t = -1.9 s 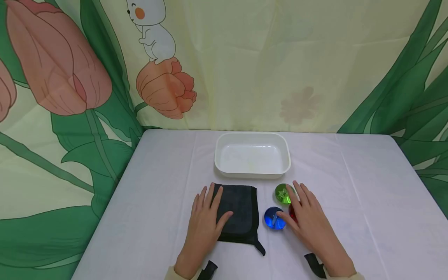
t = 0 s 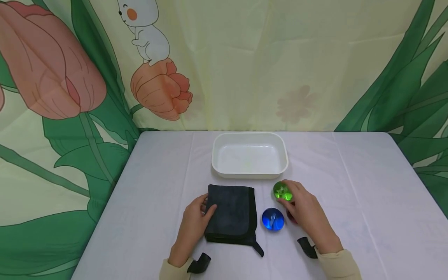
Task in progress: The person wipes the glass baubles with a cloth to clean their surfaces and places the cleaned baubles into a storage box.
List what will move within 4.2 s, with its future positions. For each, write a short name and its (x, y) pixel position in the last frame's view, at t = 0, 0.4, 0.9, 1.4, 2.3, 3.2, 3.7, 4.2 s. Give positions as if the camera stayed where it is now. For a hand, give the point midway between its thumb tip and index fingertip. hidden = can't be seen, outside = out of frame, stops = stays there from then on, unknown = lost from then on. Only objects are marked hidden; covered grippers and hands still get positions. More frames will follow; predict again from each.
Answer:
dark grey cleaning cloth: (231, 215) (231, 215) (231, 215) (230, 215) (229, 210) (239, 214) (238, 209) (243, 207)
green glass bauble: (283, 192) (282, 192) (284, 188) (288, 189) (278, 193) (253, 196) stops
left hand: (214, 202) (215, 201) (213, 200) (213, 199) (218, 194) (237, 196) (238, 196) (244, 206)
right hand: (283, 193) (282, 191) (285, 190) (290, 191) (280, 196) (255, 201) stops

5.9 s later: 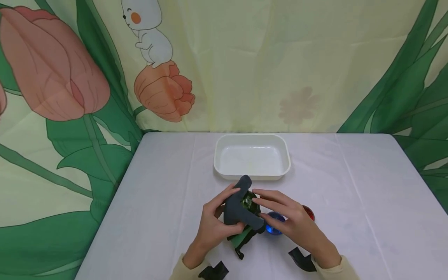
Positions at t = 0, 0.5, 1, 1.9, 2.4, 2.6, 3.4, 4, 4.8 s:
right hand: (261, 211) (258, 210) (260, 207) (259, 205) (257, 204) (257, 208) (258, 202) stops

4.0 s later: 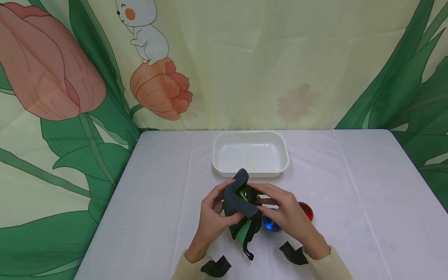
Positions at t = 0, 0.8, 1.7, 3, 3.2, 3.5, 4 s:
right hand: (255, 199) (256, 202) (256, 208) (258, 204) (257, 204) (255, 209) (255, 205)

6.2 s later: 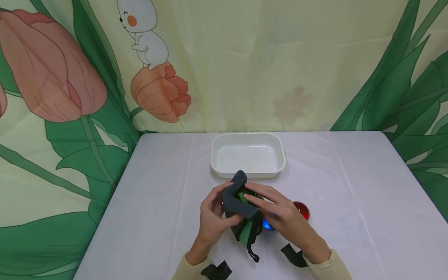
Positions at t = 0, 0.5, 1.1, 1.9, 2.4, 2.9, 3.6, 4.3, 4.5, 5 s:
right hand: (254, 204) (254, 201) (252, 202) (258, 205) (258, 198) (257, 201) (259, 199) (257, 196) (257, 195) (253, 198)

